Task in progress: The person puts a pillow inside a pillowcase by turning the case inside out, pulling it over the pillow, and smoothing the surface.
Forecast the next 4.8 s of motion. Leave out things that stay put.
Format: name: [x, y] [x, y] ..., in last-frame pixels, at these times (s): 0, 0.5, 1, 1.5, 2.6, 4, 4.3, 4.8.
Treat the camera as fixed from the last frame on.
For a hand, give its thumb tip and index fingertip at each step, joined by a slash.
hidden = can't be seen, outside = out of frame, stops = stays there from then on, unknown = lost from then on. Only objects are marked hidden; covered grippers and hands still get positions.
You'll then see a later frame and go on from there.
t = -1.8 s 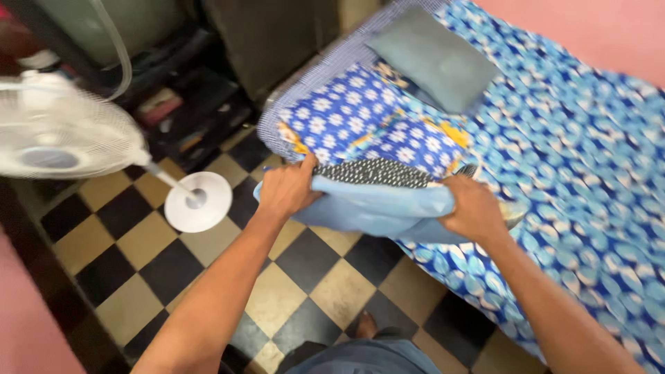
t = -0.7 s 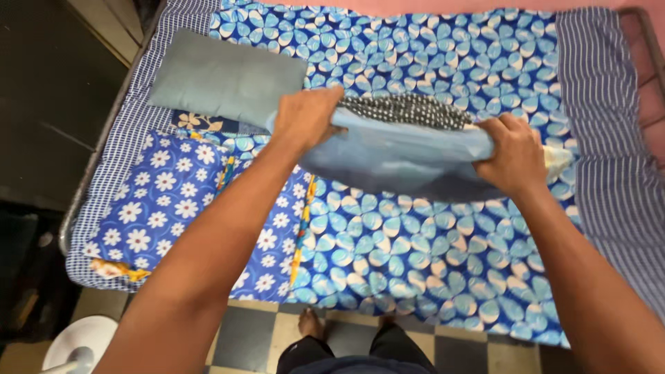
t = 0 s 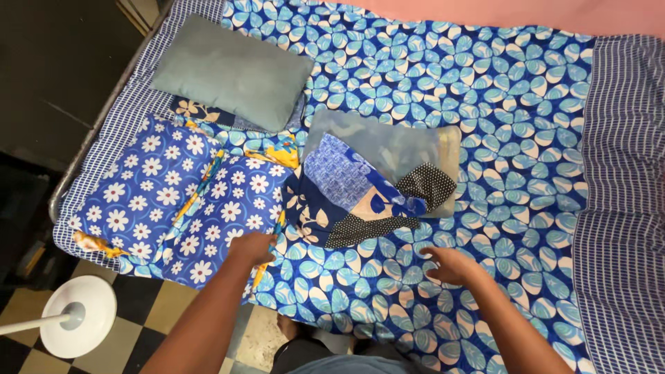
blue-grey pillow with yellowed edge: [393, 158] [393, 158] [393, 158] [393, 158] [393, 158] [393, 158] [417, 159] [412, 120]
patchwork pillowcase: [359, 195] [359, 195] [361, 160] [374, 143] [405, 91] [399, 80] [385, 76] [392, 31]
left hand: [272, 262]/[273, 246] [314, 241]/[315, 211] [332, 192]/[336, 151] [352, 181]/[345, 145] [369, 136]/[361, 118] [369, 126]/[356, 106] [352, 111]/[329, 108] [360, 75]/[339, 65]
right hand: [430, 276]/[422, 253] [435, 252]/[430, 232] [409, 200]/[413, 178] [405, 200]/[415, 176] [423, 137]/[434, 123] [422, 134]/[431, 121] [436, 130]/[450, 125] [451, 95]/[463, 87]

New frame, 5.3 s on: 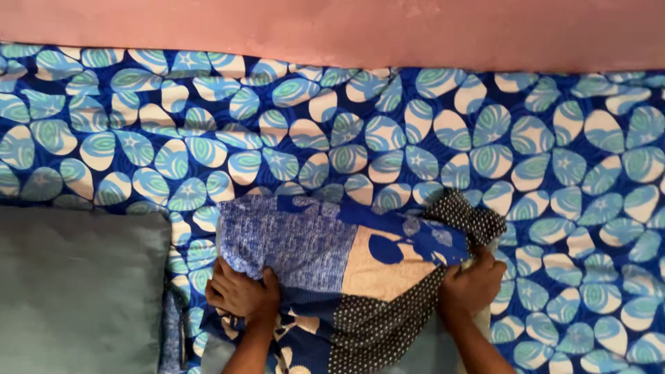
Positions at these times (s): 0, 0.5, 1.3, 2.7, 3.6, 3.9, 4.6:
blue-grey pillow with yellowed edge: [428, 348] [425, 348] outside hidden hidden hidden hidden
patchwork pillowcase: [345, 286] [343, 280] [341, 313] [334, 306] [335, 333] outside hidden
left hand: [268, 266]/[218, 256] [267, 260]/[217, 252] [283, 298]/[225, 291] outside/[330, 369] outside outside unknown
right hand: [460, 264]/[481, 249] [461, 257]/[483, 242] [460, 298]/[496, 287] [439, 321]/[435, 304] [431, 305]/[431, 295] outside unknown

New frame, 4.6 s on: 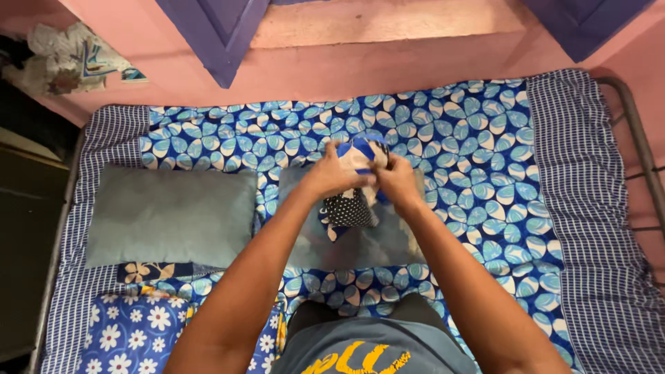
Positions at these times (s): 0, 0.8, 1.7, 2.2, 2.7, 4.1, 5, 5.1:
patchwork pillowcase: [351, 192] [351, 163] [362, 131] [353, 122] [358, 109] [351, 124] [203, 169] [164, 156]
left hand: [368, 168]/[350, 145] [345, 125]/[336, 122] [270, 80]/[278, 69] [242, 103]/[253, 80] [238, 82]/[241, 75] [256, 92]/[258, 89] [102, 205]/[90, 200] [71, 201]/[55, 202]
right hand: [371, 163]/[368, 161] [386, 122]/[386, 114] [448, 66]/[451, 62] [469, 63]/[483, 57] [484, 43]/[486, 36] [475, 72]/[469, 60] [211, 41]/[204, 26] [186, 26]/[186, 18]

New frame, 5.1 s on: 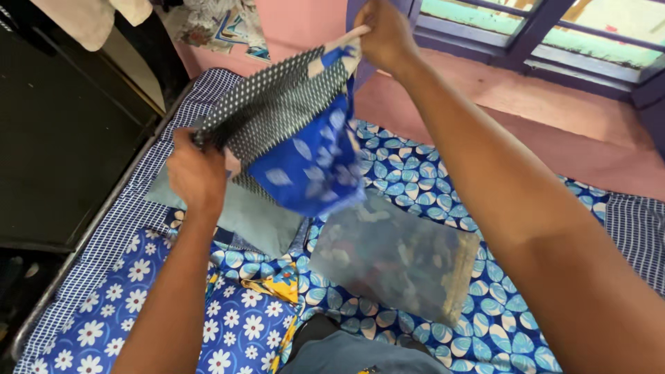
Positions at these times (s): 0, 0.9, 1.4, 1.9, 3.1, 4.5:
patchwork pillowcase: [291, 135] [357, 176] [385, 173] [393, 177] [420, 172] [368, 180]
left hand: [207, 142]/[194, 138] [292, 161]/[298, 149] [324, 149]/[323, 150] [329, 135]/[320, 128] [345, 128]/[342, 111] [293, 170]/[292, 163]
right hand: [362, 38]/[364, 32] [438, 151]/[447, 146] [473, 161]/[471, 153] [476, 152]/[485, 147] [536, 162]/[528, 147] [440, 140]/[443, 133]

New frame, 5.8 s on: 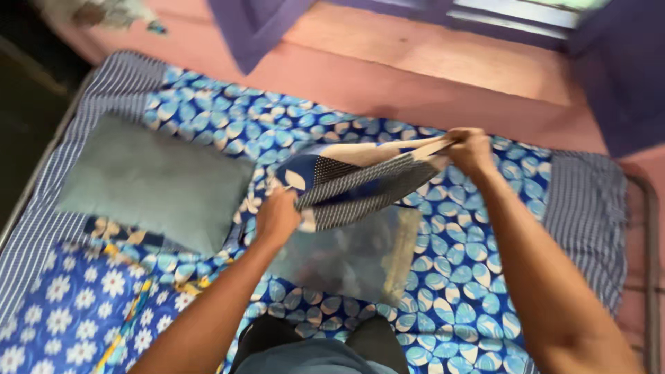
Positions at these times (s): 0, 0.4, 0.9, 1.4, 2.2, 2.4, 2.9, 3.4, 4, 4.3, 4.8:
blue-grey pillow with yellowed edge: [343, 255] [343, 255] [343, 255] [343, 255] [343, 255] [343, 255] [343, 255] [343, 255] [378, 184] [390, 179] [395, 183]
patchwork pillowcase: [353, 182] [611, 132] [481, 185] [464, 211] [423, 169] [352, 152] [246, 139] [273, 188] [335, 161] [340, 150] [338, 148]
left hand: [298, 212]/[296, 201] [498, 80]/[512, 70] [398, 169]/[397, 171] [384, 188]/[384, 185] [334, 167]/[331, 165] [267, 171]/[265, 171] [250, 226]/[240, 232] [305, 251]/[288, 257] [325, 196]/[317, 189] [342, 188]/[338, 170] [340, 165]/[341, 162]
right hand: [449, 143]/[444, 136] outside [471, 281]/[476, 272] [425, 292]/[433, 293] [436, 186]/[440, 182] [384, 105]/[387, 103] [291, 90]/[285, 83] [335, 177]/[339, 164] [410, 170]/[428, 157] [385, 205]/[402, 166] [389, 196]/[395, 173]

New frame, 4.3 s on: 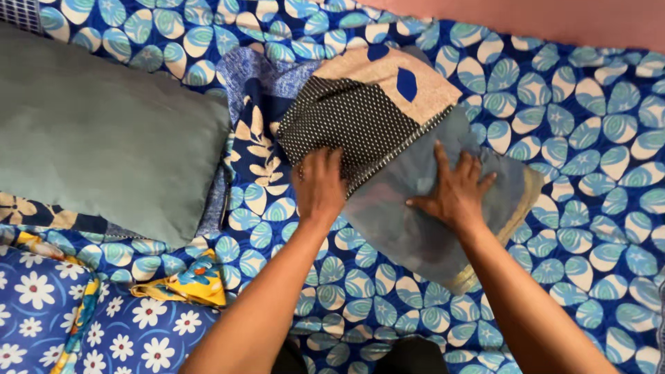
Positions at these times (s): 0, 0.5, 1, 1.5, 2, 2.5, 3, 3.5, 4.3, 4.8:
blue-grey pillow with yellowed edge: [426, 192] [431, 193] [483, 259] [496, 308] [425, 337] [473, 341] [411, 373] [435, 356] [393, 347] [393, 347]
patchwork pillowcase: [338, 114] [334, 108] [323, 125] [321, 143] [335, 152] [329, 160] [340, 150] [325, 147] [318, 154] [321, 141]
left hand: [340, 179]/[333, 151] [338, 137]/[339, 131] [352, 150]/[345, 144] [356, 189]/[355, 185] [365, 191]/[362, 184] [355, 183]/[352, 176] [365, 179]/[365, 172] [339, 193]/[334, 184] [362, 245]/[364, 242] [290, 225]/[283, 225]
right hand: [406, 205]/[441, 142] [414, 187]/[428, 151] [560, 266]/[571, 244] [595, 317]/[593, 298] [486, 286]/[486, 261] [513, 277]/[520, 264] [473, 290]/[466, 261] [488, 256]/[492, 239] [393, 157]/[390, 140] [466, 142]/[481, 135]

